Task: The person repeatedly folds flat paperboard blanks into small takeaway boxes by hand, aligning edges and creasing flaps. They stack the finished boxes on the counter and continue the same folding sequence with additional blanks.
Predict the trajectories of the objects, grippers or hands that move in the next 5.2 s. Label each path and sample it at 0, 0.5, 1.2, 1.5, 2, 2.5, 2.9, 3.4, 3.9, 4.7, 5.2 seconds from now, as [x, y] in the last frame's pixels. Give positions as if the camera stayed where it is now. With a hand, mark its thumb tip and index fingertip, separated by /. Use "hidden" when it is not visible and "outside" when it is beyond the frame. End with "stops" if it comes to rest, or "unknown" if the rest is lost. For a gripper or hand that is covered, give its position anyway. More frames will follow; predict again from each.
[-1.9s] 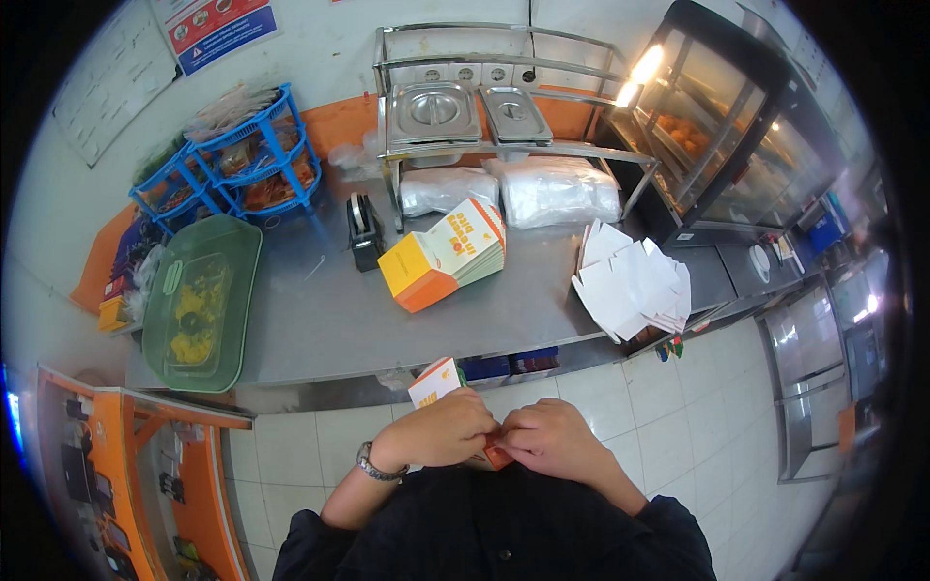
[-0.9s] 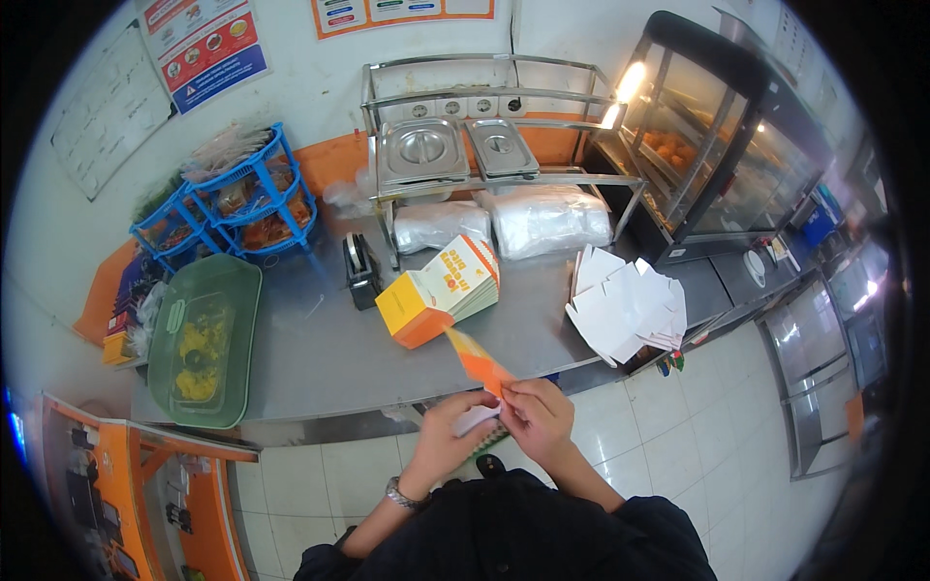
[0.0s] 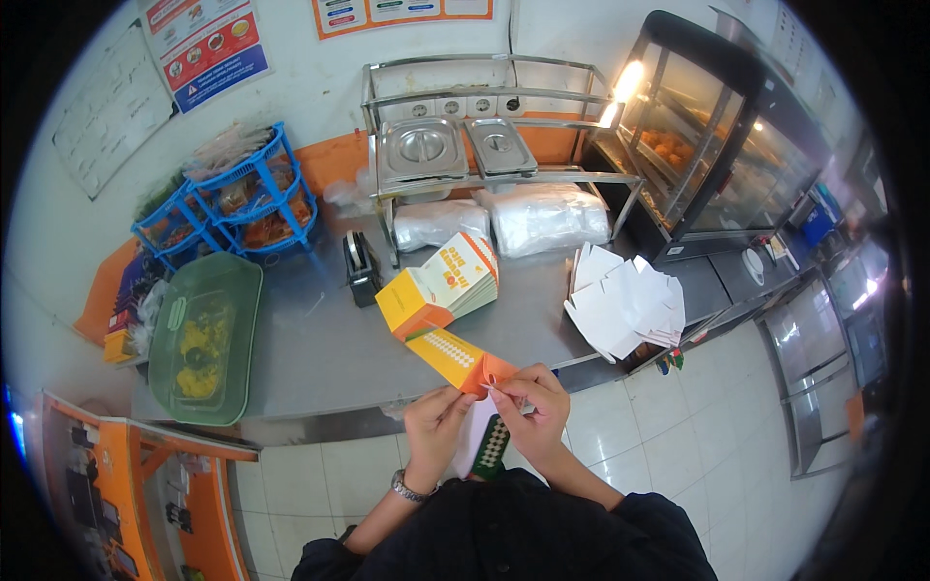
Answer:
printed paperboard takeaway box: [474, 398] [451, 354] [477, 401] [496, 399] [498, 376] [493, 385] [500, 412] [472, 324] [440, 433] [439, 420] [450, 411]
left hand: [475, 397]/[470, 385] [466, 392]/[467, 376] [409, 378]/[420, 363] [479, 406]/[473, 397] [480, 418]/[492, 410] [478, 419]/[492, 410] [493, 452]/[494, 433] [472, 415]/[467, 411] [481, 410]/[472, 397] [489, 423]/[479, 398] [488, 426]/[486, 403]
right hand: [491, 391]/[497, 386] [478, 405]/[472, 391] [527, 397]/[524, 389] [508, 423]/[508, 415] [509, 422]/[514, 421] [507, 427]/[507, 421] [502, 442]/[507, 435] [524, 406]/[545, 398] [506, 407]/[503, 393] [497, 412]/[500, 406] [489, 406]/[490, 394]

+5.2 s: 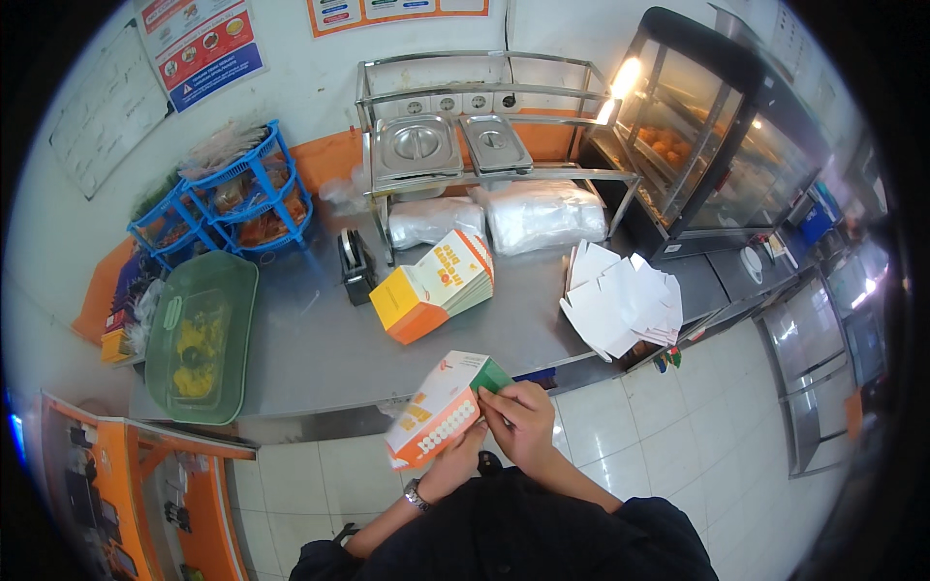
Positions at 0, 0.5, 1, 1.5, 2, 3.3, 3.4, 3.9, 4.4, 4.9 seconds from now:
printed paperboard takeaway box: [443, 410] [450, 405] [474, 388] [475, 375] [441, 336] [389, 259] [385, 251] [350, 229] [409, 259] [435, 279]
left hand: [483, 426]/[481, 402] [500, 429]/[492, 419] [494, 425]/[485, 403] [455, 425]/[419, 361] [380, 376]/[407, 351] [361, 303]/[344, 282] [357, 293]/[327, 274] [357, 282]/[308, 247] [412, 336]/[392, 311] [451, 324]/[434, 280]
right hand: [482, 406]/[484, 394] [465, 430]/[462, 376] [497, 363]/[491, 338] [503, 338]/[482, 308] [485, 346]/[462, 312] [436, 278]/[461, 248] [429, 272]/[456, 243] [399, 280]/[421, 253] [457, 268]/[468, 242] [477, 299]/[498, 273]

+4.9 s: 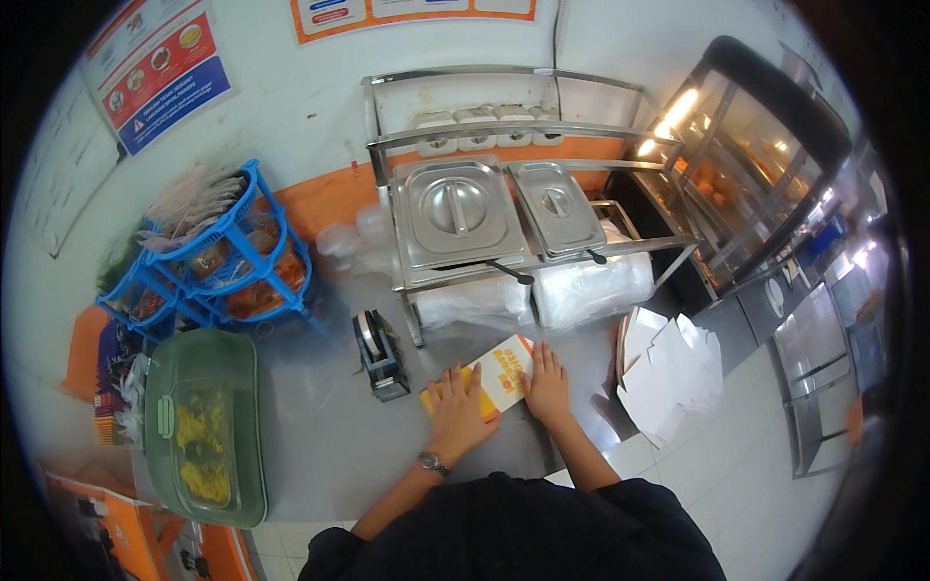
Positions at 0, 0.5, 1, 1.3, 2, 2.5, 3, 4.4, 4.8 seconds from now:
printed paperboard takeaway box: [485, 382] [481, 397] [502, 408] stops
printed paperboard takeaway box: [668, 378] [668, 378] [670, 373] [662, 375] [667, 371] [744, 409] [755, 405] [749, 449] [736, 427]
left hand: [495, 414]/[475, 366] [490, 426]/[468, 385] [490, 396]/[464, 358] [772, 524]/[794, 512] unknown
right hand: [518, 375]/[540, 343] [489, 389]/[504, 355] [617, 413]/[634, 400] [611, 427]/[626, 404] [681, 351]/[675, 355] [765, 421]/[760, 418] [715, 451]/[741, 428] [730, 456]/[746, 441] [713, 454]/[722, 406]

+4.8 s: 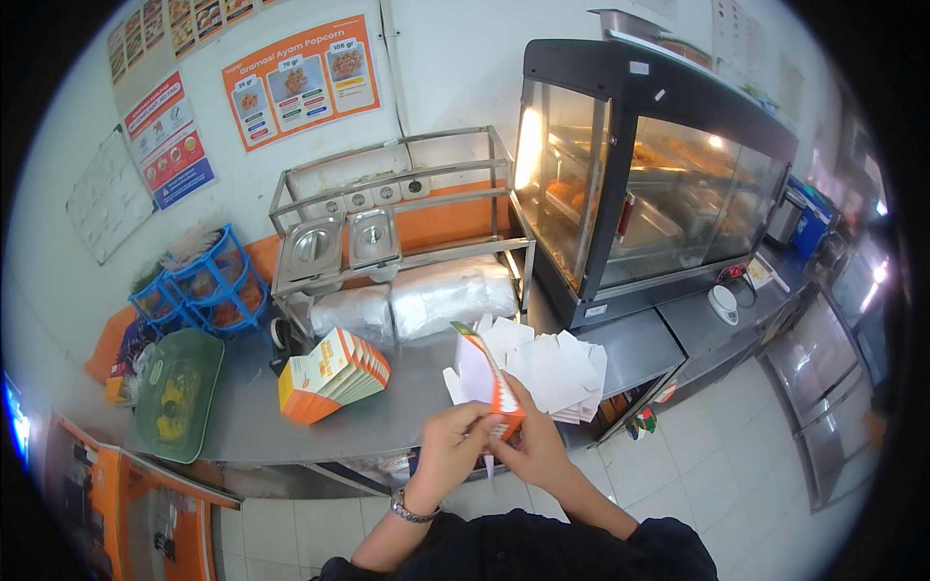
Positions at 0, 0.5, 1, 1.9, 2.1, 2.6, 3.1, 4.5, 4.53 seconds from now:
printed paperboard takeaway box: [487, 395] [524, 375] [443, 379] [427, 427] [419, 405] [417, 432] [477, 405] [501, 405] [499, 404]
left hand: [494, 417]/[494, 414] [501, 471]/[506, 418] [457, 427]/[470, 413] [474, 442]/[476, 427] [473, 439]/[467, 421] [479, 445]/[466, 419] [477, 439]/[482, 428] stops
right hand: [488, 436]/[502, 383] [573, 375]/[570, 373] [470, 450]/[477, 417] [482, 442]/[484, 429] [490, 442]/[490, 431] [480, 442]/[477, 414] [490, 441]/[488, 419] [498, 458]/[499, 453] [500, 458]/[500, 452]

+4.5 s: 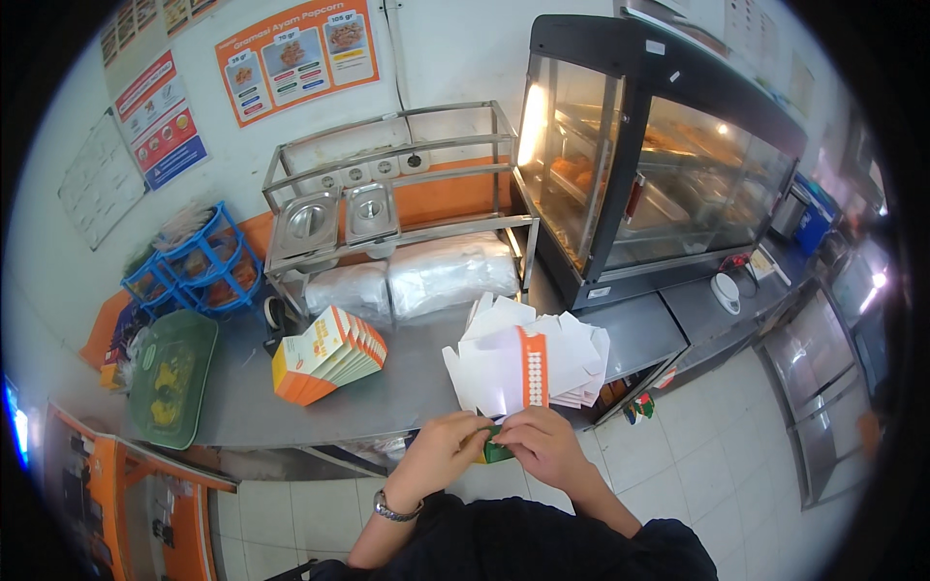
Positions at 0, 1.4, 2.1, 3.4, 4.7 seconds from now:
printed paperboard takeaway box: [501, 388] [499, 403] [509, 423] [467, 422] [467, 441]
left hand: [480, 431]/[483, 420] [489, 455]/[502, 438] [491, 464]/[502, 446] [491, 439]/[490, 425] [482, 439]/[489, 428]
right hand: [502, 444]/[503, 439] [515, 459]/[522, 460] [511, 460]/[517, 444] [507, 437]/[511, 433] [492, 436]/[495, 421]

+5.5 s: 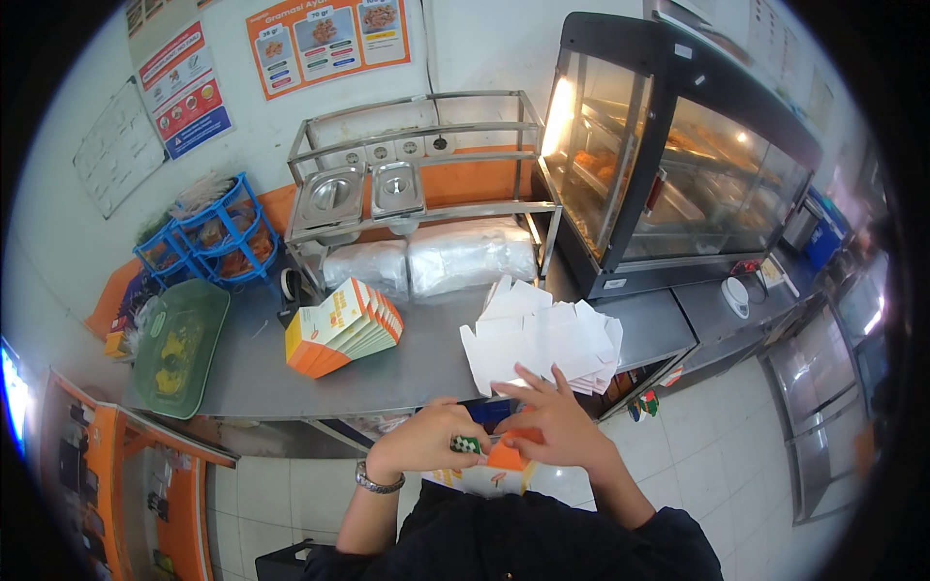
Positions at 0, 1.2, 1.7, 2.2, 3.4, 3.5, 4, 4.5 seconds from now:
printed paperboard takeaway box: [491, 453] [474, 439] [477, 437] [482, 441] [495, 435] [513, 411] [525, 401] [529, 393]
left hand: [480, 463]/[482, 455] [489, 444]/[496, 440] [494, 442]/[499, 437] [495, 445]/[501, 442] [481, 408]/[483, 406] [485, 409]/[483, 411] [492, 421]/[500, 415] [488, 424]/[510, 413]
right hand: [517, 438]/[508, 424] [513, 451]/[512, 451] [520, 448]/[520, 449] [520, 453]/[524, 455] [528, 425]/[523, 406] [517, 431]/[515, 414] [516, 427]/[522, 428] [523, 432]/[533, 432]

